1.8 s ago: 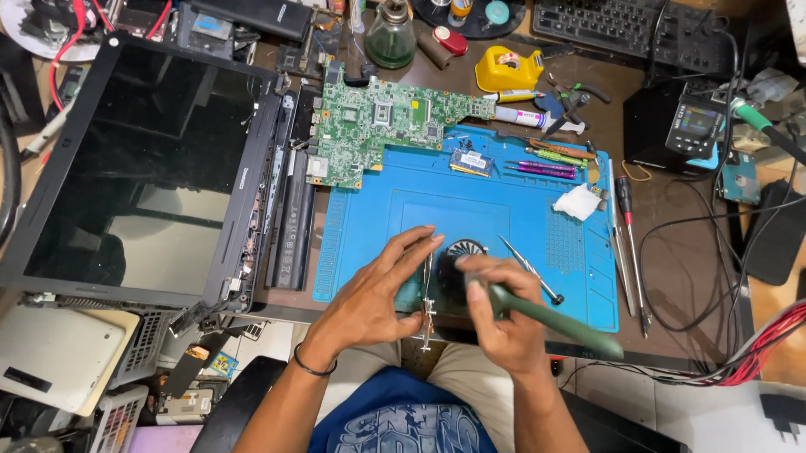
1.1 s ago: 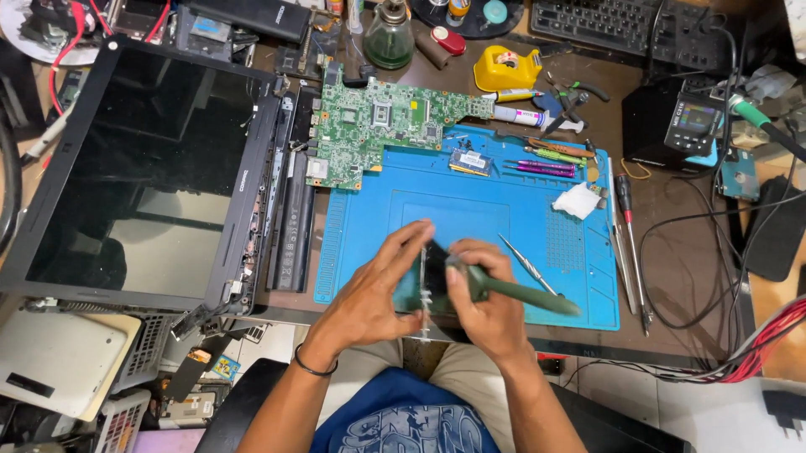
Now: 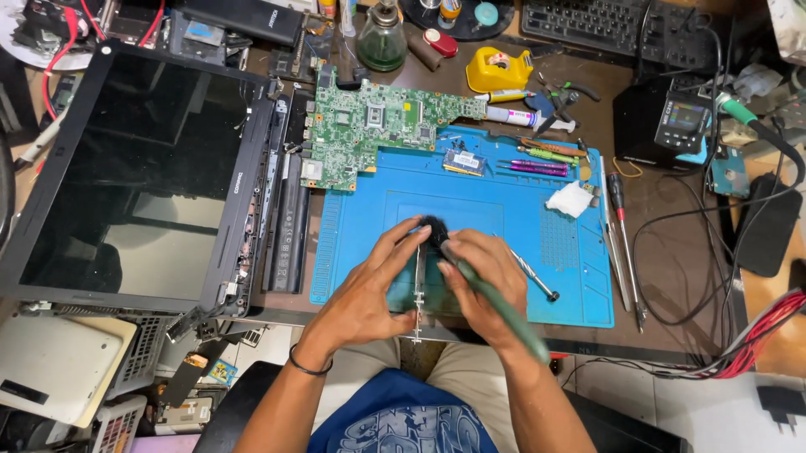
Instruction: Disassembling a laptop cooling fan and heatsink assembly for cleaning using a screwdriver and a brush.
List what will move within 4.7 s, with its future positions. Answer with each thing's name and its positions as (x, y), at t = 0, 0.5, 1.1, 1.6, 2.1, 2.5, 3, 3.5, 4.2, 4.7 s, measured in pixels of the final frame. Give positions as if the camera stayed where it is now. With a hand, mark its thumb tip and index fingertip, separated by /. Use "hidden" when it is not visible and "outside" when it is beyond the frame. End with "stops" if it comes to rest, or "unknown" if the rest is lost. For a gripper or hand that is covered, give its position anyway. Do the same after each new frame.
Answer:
green-handled paintbrush: (479, 284) (485, 298) (667, 273) stops
worn brown toothbrush: (538, 143) (538, 143) (538, 143) (538, 143) (502, 191) (474, 228) (445, 265) (439, 297) (487, 278) (432, 27)
left hand: (413, 322)/(430, 231) (412, 320)/(432, 231) (409, 319)/(427, 227) (405, 320)/(426, 223) (411, 321)/(424, 225) (415, 318)/(424, 222) (415, 315)/(421, 228) stops
right hand: (444, 262)/(447, 243) (441, 277)/(446, 260) (661, 264)/(668, 257) (544, 169)/(537, 150) (520, 139)/(517, 140) (478, 245)/(463, 224) (444, 300)/(444, 267) (447, 340)/(438, 295) (479, 306)/(471, 265) (445, 46)/(429, 17)

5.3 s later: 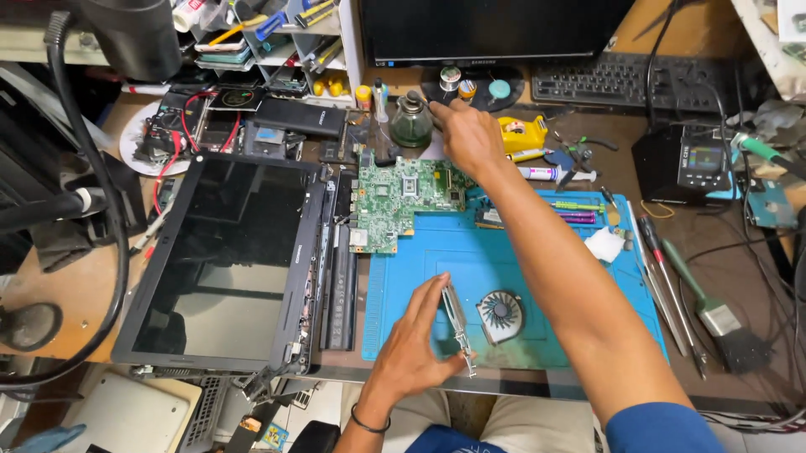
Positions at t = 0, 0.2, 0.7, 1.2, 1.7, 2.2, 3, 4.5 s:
worn brown toothbrush: (436, 116) (432, 107) (433, 107) (463, 161) (471, 308) (486, 348) (495, 354) (500, 347)
left hand: (468, 355)/(448, 274) (467, 354)/(448, 273) (466, 354)/(447, 274) (466, 354)/(444, 273) (465, 351)/(445, 274) (464, 359)/(453, 281) (459, 366)/(462, 287) (467, 363)/(464, 290)
right hand: (454, 129)/(433, 101) (455, 129)/(434, 97) (456, 127)/(435, 99) (472, 180)/(463, 156) (492, 342)/(476, 308) (512, 391)/(492, 347) (517, 387)/(499, 347) (518, 377)/(506, 342)

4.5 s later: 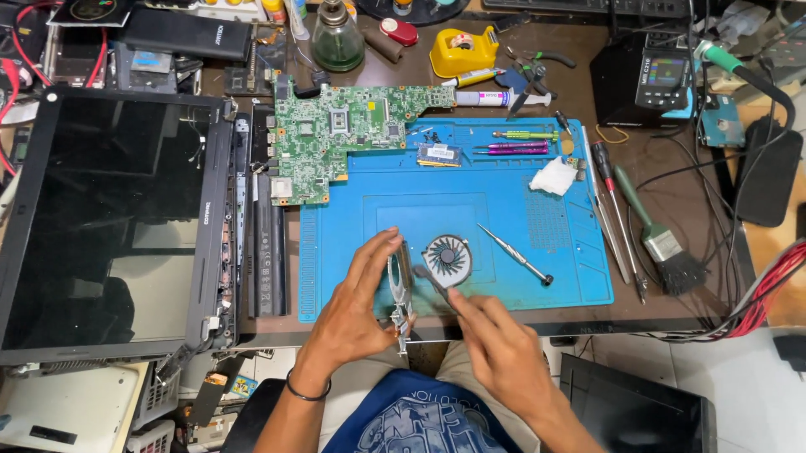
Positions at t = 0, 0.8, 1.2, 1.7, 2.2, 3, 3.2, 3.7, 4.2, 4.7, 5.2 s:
metal heatsink with copper pipe: (401, 292) (398, 289) (400, 290) (406, 296) (399, 287) (393, 282) (360, 282) (393, 297) (394, 302) (397, 294) (395, 317)
worn brown toothbrush: (447, 296) (424, 271) (424, 266) (428, 274) (432, 288) (451, 292) (467, 300) (432, 311) (440, 287) (433, 325) (447, 310)
left hand: (412, 317)/(404, 240) (414, 312)/(399, 233) (417, 311)/(401, 234) (417, 316)/(404, 240) (417, 313)/(400, 235) (410, 312)/(393, 228) (354, 266)/(371, 225) (355, 303)/(418, 285) (351, 304)/(417, 286) (358, 303)/(413, 277) (392, 367)/(403, 265)
right hand: (466, 324)/(452, 291) (448, 305)/(429, 271) (448, 301)/(427, 266) (452, 307)/(433, 271) (461, 321)/(437, 288) (478, 317)/(454, 293) (483, 314)/(472, 289) (463, 315)/(434, 309) (480, 295)/(452, 288) (464, 324)/(434, 320) (483, 322)/(457, 305)

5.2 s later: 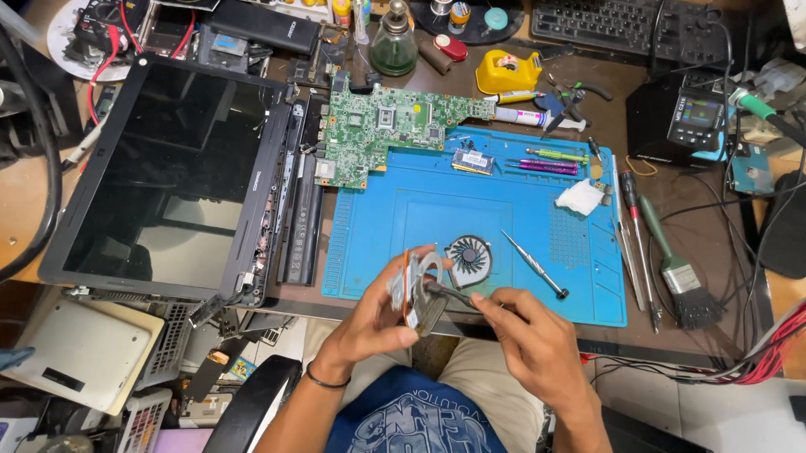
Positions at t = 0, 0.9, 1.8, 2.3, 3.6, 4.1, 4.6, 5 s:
metal heatsink with copper pipe: (421, 289) (408, 281) (408, 293) (411, 298) (410, 297) (412, 286) (405, 235) (440, 256)
worn brown toothbrush: (466, 299) (449, 269) (450, 278) (452, 277) (458, 275) (475, 272) (560, 248) (570, 261)
left hand: (415, 330)/(433, 247) (406, 323)/(421, 234) (403, 328)/(429, 242) (404, 330)/(437, 252) (406, 330)/(436, 253) (409, 331)/(428, 242) (411, 253)/(403, 214) (418, 244)/(439, 249)
right hand: (499, 316)/(477, 294) (478, 273)/(464, 281) (479, 283)/(460, 293) (481, 282)/(464, 285) (496, 271)/(466, 286) (507, 277)/(475, 280) (565, 263)/(569, 252) (468, 284)/(488, 222)

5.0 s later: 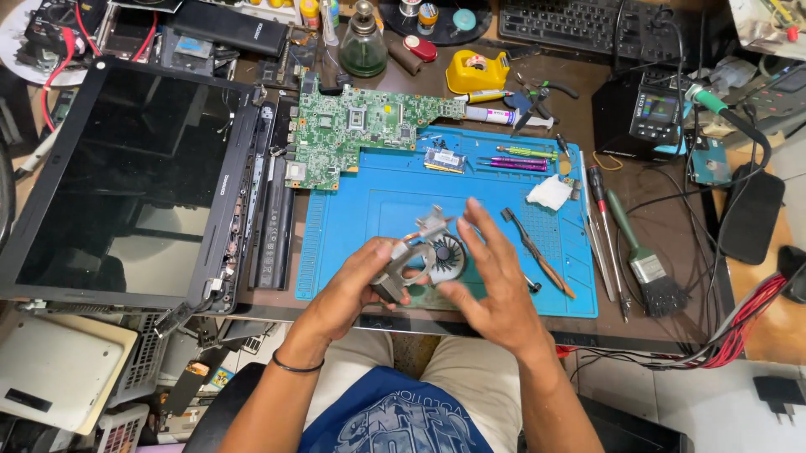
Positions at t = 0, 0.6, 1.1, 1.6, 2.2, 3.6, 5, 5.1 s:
green-handled paintbrush: (642, 257) (642, 257) (642, 257) (642, 257) (642, 260) (485, 233) (463, 250) (455, 257)
metal heatsink with copper pipe: (411, 257) (393, 257) (397, 228) (378, 210) stops
left hand: (387, 245)/(410, 250) (368, 219)/(394, 239) (336, 224)/(337, 220) (453, 416)/(476, 396) (420, 282)/(407, 236) (445, 292)/(433, 265) (441, 295)/(428, 257) (442, 296)/(426, 259)
right hand: (438, 284)/(454, 222) (427, 241)/(413, 200) (430, 223)/(425, 188) (417, 209)/(421, 165) (634, 280)/(658, 256) (463, 240)/(463, 219) (462, 262)/(454, 244) (447, 268)/(443, 248)

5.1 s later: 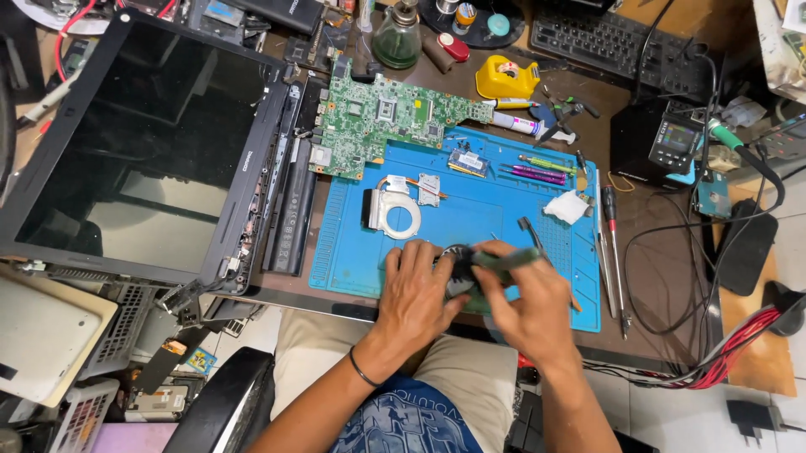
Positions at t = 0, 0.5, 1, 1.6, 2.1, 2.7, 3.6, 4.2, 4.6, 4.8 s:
green-handled paintbrush: (491, 262) (509, 266) (517, 259) (510, 262) (526, 270) (521, 271) (485, 277) (491, 270) (474, 251) (489, 281)
left hand: (459, 298)/(449, 260) (461, 299)/(448, 267) (459, 298)/(445, 272) (459, 298)/(442, 276) (459, 299)/(446, 275) (460, 297)/(448, 262) (461, 302)/(445, 263) (464, 302)/(449, 218) stops
right hand: (476, 272)/(477, 251) (487, 273)/(489, 251) (496, 270)/(496, 247) (486, 269)/(491, 245) (497, 273)/(502, 251) (492, 269)/(502, 250) (472, 280)/(466, 262) (462, 282)/(465, 257) (471, 257)/(461, 244) (474, 293)/(461, 277)

